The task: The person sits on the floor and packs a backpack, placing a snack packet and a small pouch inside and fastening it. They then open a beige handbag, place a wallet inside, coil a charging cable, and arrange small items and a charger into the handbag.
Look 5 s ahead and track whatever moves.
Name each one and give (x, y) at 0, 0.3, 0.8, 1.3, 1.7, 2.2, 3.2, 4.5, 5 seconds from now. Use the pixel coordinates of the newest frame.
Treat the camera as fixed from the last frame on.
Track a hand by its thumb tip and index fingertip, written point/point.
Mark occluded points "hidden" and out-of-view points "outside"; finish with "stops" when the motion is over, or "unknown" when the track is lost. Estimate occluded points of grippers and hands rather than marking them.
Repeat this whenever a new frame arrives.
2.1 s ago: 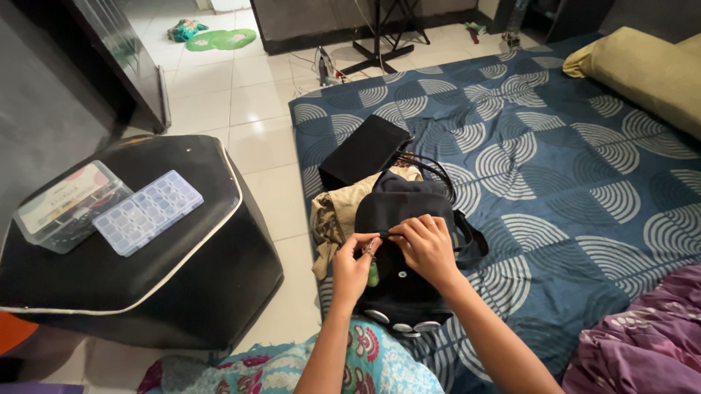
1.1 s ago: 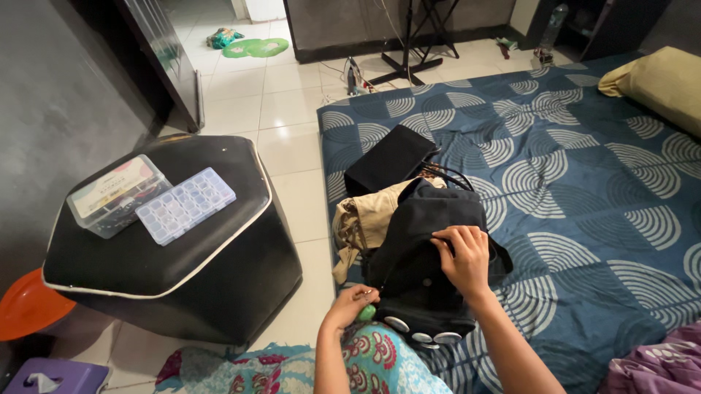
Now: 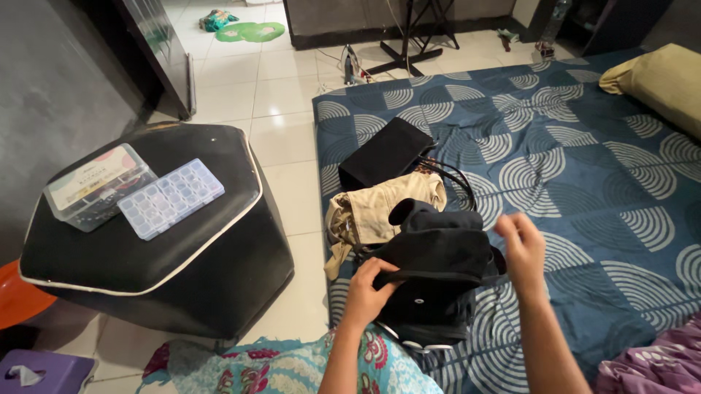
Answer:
black backpack with pin badges: (433, 277) (433, 278) (432, 273) (426, 272) (425, 270) (427, 270) (426, 262) stops
left hand: (399, 281)/(392, 271) (397, 283)/(389, 273) (395, 280)/(392, 268) (387, 271)/(381, 259) (384, 268)/(388, 262) (385, 257)/(389, 245) (420, 278)/(409, 271) (414, 261)/(400, 256) (424, 267)/(404, 257)
right hand: (504, 220)/(497, 229) (464, 205)/(448, 227) (481, 173)/(478, 188) (489, 172)/(494, 174) (506, 181)/(509, 153) (458, 289)/(447, 270) (458, 303)/(428, 279) (451, 275)/(456, 268) (448, 273)/(469, 250)

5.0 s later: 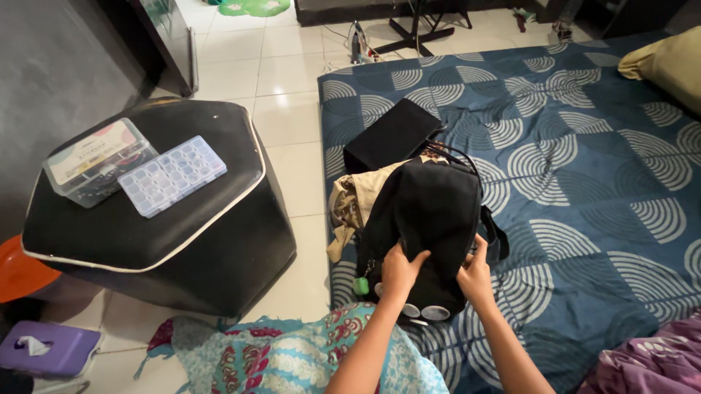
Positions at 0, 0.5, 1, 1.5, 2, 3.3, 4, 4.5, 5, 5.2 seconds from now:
left hand: (428, 251)/(408, 240) (425, 251)/(409, 247) (419, 250)/(405, 244) (422, 254)/(405, 244) (412, 248)/(412, 238) (412, 216)/(407, 219) (409, 214)/(407, 217) (409, 218)/(407, 217) stops
right hand: (452, 257)/(475, 235) (455, 262)/(471, 244) (458, 261)/(472, 245) (455, 261)/(486, 243) (442, 230)/(441, 219) (433, 228)/(438, 225) (433, 234)/(428, 221) (430, 236)/(428, 225) (427, 241)/(425, 227) (453, 224)/(459, 211)

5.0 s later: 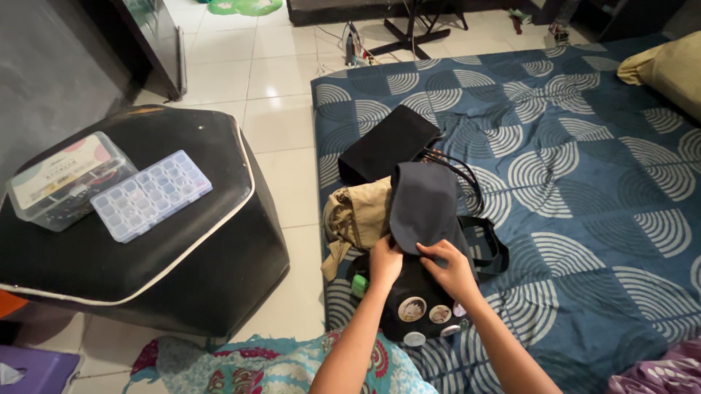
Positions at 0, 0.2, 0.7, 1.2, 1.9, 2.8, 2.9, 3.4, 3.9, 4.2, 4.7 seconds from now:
black backpack with pin badges: (422, 254) (422, 256) (452, 240) (604, 273) (615, 280) (605, 270) stops
beige canvas handbag: (359, 213) (359, 213) (359, 213) (359, 213) (359, 213) (397, 221) (395, 221) (397, 223) (447, 286) (449, 293) (449, 287)
left hand: (405, 235)/(401, 232) (403, 239)/(398, 232) (421, 230)/(415, 222) (551, 255)/(556, 244) (532, 276)/(530, 253) (377, 210)/(368, 195) (375, 210)/(368, 197) (383, 223)/(379, 216) (429, 267)/(430, 256) (454, 329)/(455, 319) (434, 328)/(439, 321)
right hand: (424, 261)/(421, 246) (451, 243)/(456, 230) (495, 246)/(495, 254) (665, 297)/(672, 304) (651, 290)/(692, 298) (394, 226)/(397, 186) (393, 222)/(396, 187) (408, 231)/(413, 213) (470, 293)/(480, 264) (462, 299)/(480, 273) (462, 341)/(452, 328)

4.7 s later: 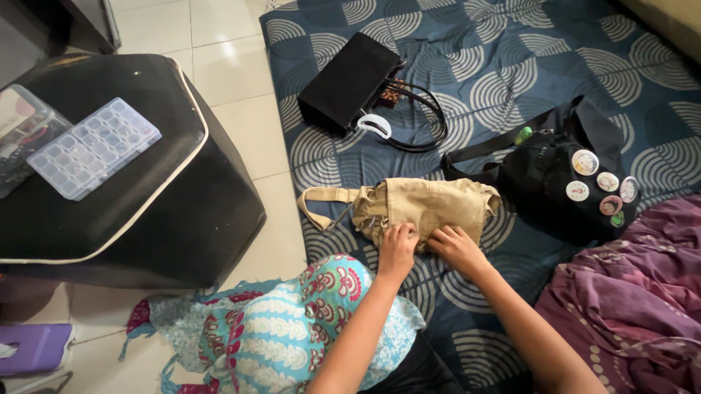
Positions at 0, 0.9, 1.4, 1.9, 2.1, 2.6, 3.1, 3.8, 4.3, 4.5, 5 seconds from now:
left hand: (413, 245)/(417, 238) (420, 248)/(421, 236) (420, 246)/(420, 238) (420, 246)/(419, 240) (425, 250)/(419, 237) (429, 250)/(422, 236) (407, 200)/(399, 180) (402, 217)/(394, 216) (380, 216)/(372, 198) (379, 216)/(370, 199) (382, 211)/(372, 203)
right hand: (440, 253)/(430, 243) (431, 247)/(431, 238) (440, 248)/(436, 239) (432, 244)/(432, 240) (428, 243)/(432, 239) (435, 234)/(438, 230) (468, 171)/(480, 153) (438, 205)/(436, 197) (419, 213)/(425, 207) (384, 217)/(381, 200) (391, 204)/(392, 200)

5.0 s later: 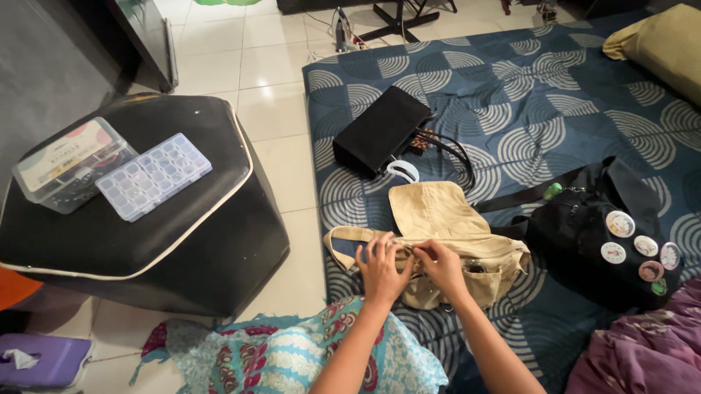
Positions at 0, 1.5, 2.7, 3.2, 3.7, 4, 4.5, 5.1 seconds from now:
beige canvas handbag: (451, 260) (453, 264) (455, 269) (450, 276) (446, 259) stops
black wallet with chain: hidden hidden (433, 271) (461, 241) (447, 290) (482, 279) (586, 324) (557, 351)
left hand: (408, 257)/(398, 248) (424, 275)/(421, 274) (415, 284)/(405, 239) (441, 276)/(437, 242) (399, 238)/(404, 239) (424, 250)/(427, 252) (527, 315)/(526, 303) (524, 328)/(529, 311)
right hand: (417, 251)/(418, 247) (487, 262)/(490, 258) (431, 272)/(424, 252) (479, 237)/(470, 225) (459, 278)/(451, 258) (489, 270)/(487, 258) (598, 316)/(599, 307) (571, 329)/(588, 315)

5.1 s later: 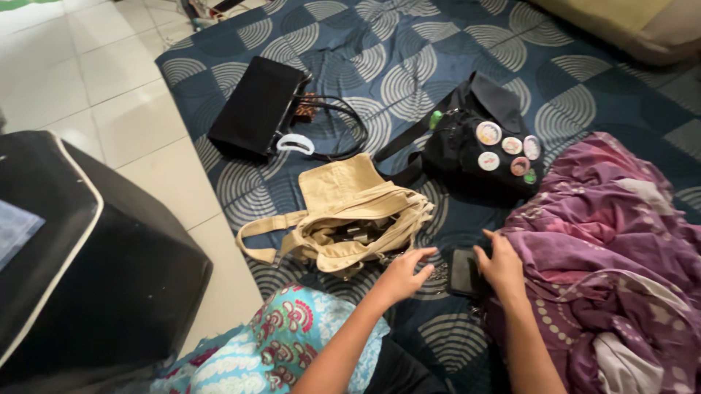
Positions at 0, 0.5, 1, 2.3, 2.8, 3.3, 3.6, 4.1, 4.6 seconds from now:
white charger with cable: hidden hidden hidden (471, 188) (521, 199) (556, 216) (551, 212) (581, 212) (481, 229)
left hand: (431, 268)/(434, 250) (337, 241)/(341, 234) (336, 249)/(327, 215) (419, 263)/(422, 255) (434, 261)/(442, 246) (442, 217)/(452, 195) (486, 223)/(492, 183) (468, 206)/(492, 203) (464, 261)/(459, 237)
right hand: (476, 248)/(487, 231) (372, 230)/(371, 224) (381, 236)/(369, 215) (497, 189)/(488, 185) (546, 200)/(542, 196) (586, 214)/(580, 209) (577, 215)/(574, 209) (607, 214)/(602, 213) (499, 235)/(491, 220)

